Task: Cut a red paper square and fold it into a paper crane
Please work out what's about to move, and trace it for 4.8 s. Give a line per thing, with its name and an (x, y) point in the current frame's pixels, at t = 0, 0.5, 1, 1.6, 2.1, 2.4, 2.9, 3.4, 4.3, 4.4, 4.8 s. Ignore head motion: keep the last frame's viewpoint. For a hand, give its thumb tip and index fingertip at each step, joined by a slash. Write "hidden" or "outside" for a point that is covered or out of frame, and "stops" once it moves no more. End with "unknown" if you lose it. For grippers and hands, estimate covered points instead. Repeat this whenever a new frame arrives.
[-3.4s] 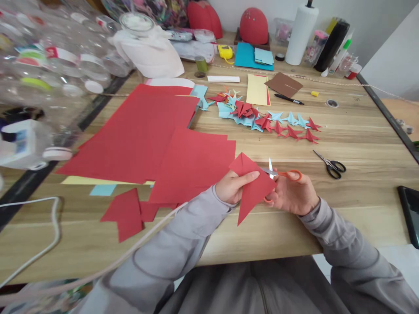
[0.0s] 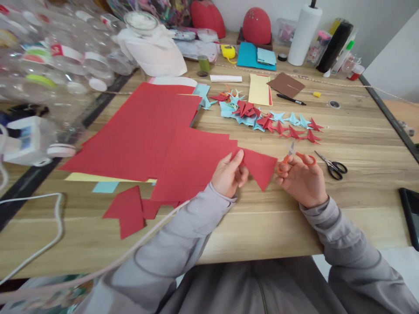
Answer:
red paper square: (260, 166) (260, 154) (257, 149) (249, 147) (244, 144) (246, 148) (248, 154) (236, 154) (235, 156) stops
orange-handled scissors: (292, 158) (277, 173) (272, 182) (272, 176) (271, 172) (271, 171) (272, 175) stops
left hand: (245, 149)/(250, 155) (253, 164)/(258, 149) (255, 171)/(263, 153) (253, 168)/(258, 165) (253, 165)/(254, 159) (244, 155)/(218, 136) (253, 159)/(262, 169) (260, 162)/(257, 172) (261, 164)/(261, 168) stops
right hand: (300, 156)/(292, 162) (288, 171)/(272, 178) (282, 182)/(264, 188) (281, 173)/(266, 180) (279, 170)/(264, 164) (279, 172)/(264, 160) (283, 176)/(261, 162) (282, 177)/(264, 182) (284, 173)/(262, 182) stops

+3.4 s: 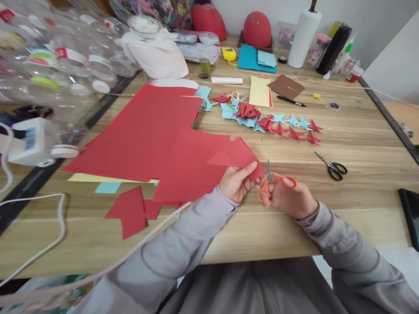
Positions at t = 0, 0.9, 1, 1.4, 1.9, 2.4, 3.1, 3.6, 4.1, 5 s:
orange-handled scissors: (270, 180) (272, 177) (272, 177) (272, 178) (271, 178) (272, 178) (272, 179) (274, 178) (272, 178) (281, 170)
right hand: (283, 177)/(265, 183) (284, 174)/(263, 182) (285, 174)/(265, 183) (286, 175)/(265, 183) (286, 176)/(266, 185) (285, 175)/(265, 183) (286, 176)/(265, 186) (289, 177)/(264, 185) (286, 176)/(264, 185) (273, 181)/(273, 169)

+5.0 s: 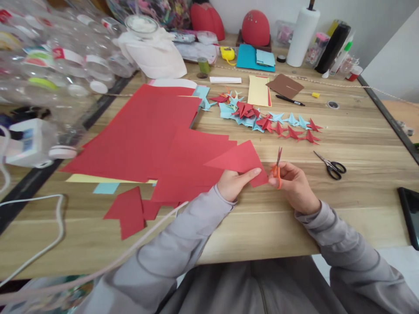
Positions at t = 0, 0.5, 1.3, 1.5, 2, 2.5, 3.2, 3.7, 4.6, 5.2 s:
red paper square: (241, 158) (263, 185) (277, 164) (273, 167) (251, 149) (238, 149) (234, 147) stops
orange-handled scissors: (278, 169) (275, 170) (293, 155) (288, 159) (277, 168) (270, 173) stops
red paper offcut strip: (259, 179) (259, 213) (196, 198) (191, 201) (177, 210) stops
left hand: (260, 169)/(257, 168) (271, 213)/(266, 205) (173, 199)/(175, 195) (249, 185)/(241, 170) (263, 161)/(256, 165) (259, 160)/(249, 168) (255, 155)/(251, 160) (258, 158)/(253, 162) stops
right hand: (270, 181)/(270, 168) (269, 181)/(270, 167) (286, 160)/(289, 152) (283, 163)/(285, 154) (271, 175)/(273, 162) (266, 184)/(268, 170) stops

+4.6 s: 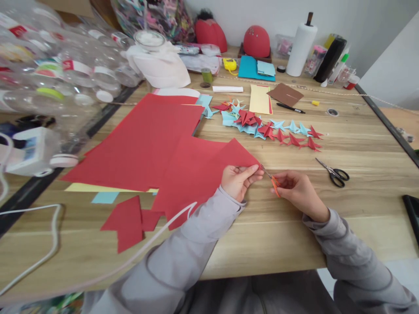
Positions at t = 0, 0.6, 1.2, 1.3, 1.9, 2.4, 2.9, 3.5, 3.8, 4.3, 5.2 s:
red paper square: (235, 155) (235, 155) (236, 155) (236, 154) (239, 158) (245, 161) (246, 162) (252, 166) (253, 165) (260, 168) (262, 169)
orange-handled scissors: (273, 182) (273, 183) (274, 182) (274, 183) (273, 183) (273, 184) (275, 183) (275, 179) (281, 173) (308, 172) (344, 171)
left hand: (261, 167)/(256, 169) (261, 167)/(257, 170) (260, 166)/(256, 167) (258, 164)/(254, 168) (260, 166)/(253, 166) (264, 170)/(260, 171) (265, 170)/(259, 171) (272, 176)/(266, 177) (264, 169)/(260, 174) (267, 175)/(260, 180) (269, 175)/(262, 177)
right hand: (268, 192)/(271, 180) (269, 192)/(271, 181) (270, 190)/(272, 181) (270, 189)/(273, 181) (268, 193)/(271, 181) (268, 193)/(270, 181) (269, 189)/(273, 182) (271, 188)/(274, 177) (278, 179)/(281, 171) unknown

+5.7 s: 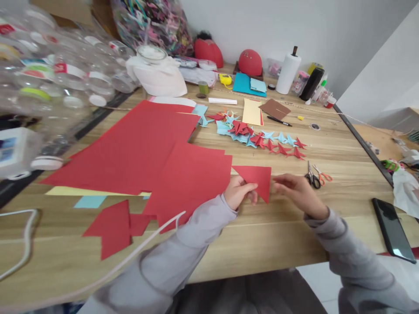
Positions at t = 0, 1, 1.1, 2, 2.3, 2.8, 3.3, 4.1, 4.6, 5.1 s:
red paper square: (258, 178) (259, 179) (259, 179) (262, 184) (262, 186) (272, 175) (270, 177) (270, 177) (273, 175) (278, 171)
left hand: (262, 185)/(256, 186) (252, 167)/(252, 171) (252, 168)/(252, 171) (252, 172)/(252, 176) (250, 172)/(248, 180) (258, 176)/(251, 188) (253, 170)/(251, 178) (254, 174)/(253, 182) (253, 178)/(253, 185) (255, 181)/(251, 190)
right hand: (277, 183)/(275, 183) (266, 180)/(264, 183) (265, 180)/(266, 184) (277, 169)/(278, 174) (278, 171)/(278, 175) (290, 165)/(290, 169) (288, 165)/(288, 170) (287, 165)/(288, 171) (291, 163)/(290, 169) (297, 161)/(297, 167)

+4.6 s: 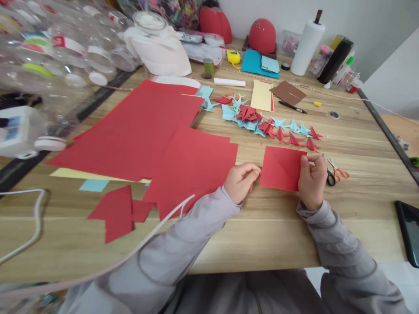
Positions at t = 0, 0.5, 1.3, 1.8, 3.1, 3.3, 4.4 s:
red paper square: (282, 168) (289, 164) (273, 175) (267, 165) (267, 174) (266, 174) (268, 179)
left hand: (260, 170)/(260, 178) (262, 174)/(257, 183) (263, 176)/(271, 174) (258, 168)/(264, 164) (251, 175)/(249, 181) (249, 175)/(248, 176) unknown
right hand: (304, 156)/(303, 163) (312, 154)/(311, 160) (291, 160)/(291, 164) (289, 165)/(288, 159) (281, 176)/(284, 179) (280, 177)/(283, 177) (281, 181)/(283, 172)

